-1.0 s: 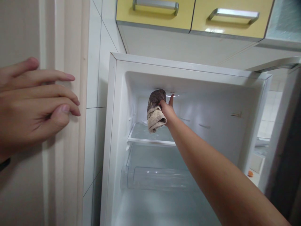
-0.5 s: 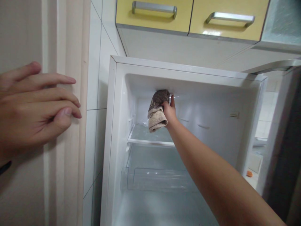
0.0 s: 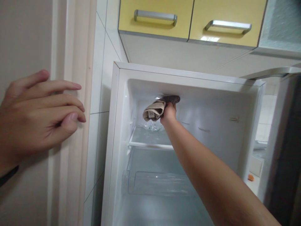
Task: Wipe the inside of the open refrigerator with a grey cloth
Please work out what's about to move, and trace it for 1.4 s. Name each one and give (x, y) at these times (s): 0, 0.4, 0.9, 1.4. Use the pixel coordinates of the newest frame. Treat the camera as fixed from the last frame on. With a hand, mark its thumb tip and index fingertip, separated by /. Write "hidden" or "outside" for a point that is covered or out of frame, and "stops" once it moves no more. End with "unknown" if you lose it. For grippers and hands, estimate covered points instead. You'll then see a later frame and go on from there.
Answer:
grey and beige cloth: (159, 108) (158, 108) (160, 111) (180, 114)
left hand: (75, 108)/(79, 121) (73, 112)/(78, 121) (76, 115)/(79, 120) (75, 111)/(79, 120)
right hand: (167, 104)/(169, 99) (165, 104)/(167, 98) (166, 105)/(168, 100) (188, 106)/(191, 100)

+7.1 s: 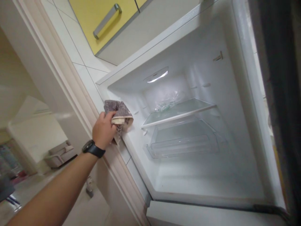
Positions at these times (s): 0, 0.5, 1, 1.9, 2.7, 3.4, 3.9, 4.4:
grey and beige cloth: (119, 117) (114, 113) (127, 133) (166, 221) (149, 188) (141, 177) (140, 180) (143, 177)
left hand: (114, 122)/(117, 113) (111, 116)/(112, 108) (123, 142)/(126, 133) outside/(164, 220) (136, 200)/(148, 182) (130, 187)/(141, 172) (129, 190)/(139, 175) (130, 187)/(141, 173)

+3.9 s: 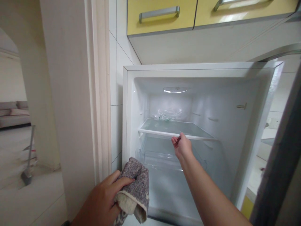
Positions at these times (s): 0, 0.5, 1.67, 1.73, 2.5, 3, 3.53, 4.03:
grey and beige cloth: (134, 190) (138, 187) (175, 135) (182, 137) (160, 126) (173, 125) (182, 130) (154, 116)
glass shelf with white trim: (173, 129) (175, 131) (184, 133) (178, 133) (174, 132) (172, 133) (172, 133) (173, 128)
left hand: (120, 199)/(133, 184) (122, 196)/(137, 181) (183, 126)/(181, 129) (189, 130)/(186, 131) (164, 121)/(158, 120) (182, 122)/(175, 121) (185, 124)/(180, 123) (160, 104)/(156, 104)
right hand: (181, 133)/(180, 136) (184, 138)/(182, 140) (183, 139)/(180, 142) (182, 140)/(180, 142) (186, 139)/(182, 144) (186, 140)/(182, 144) (186, 138)/(181, 143) (181, 133)/(179, 136)

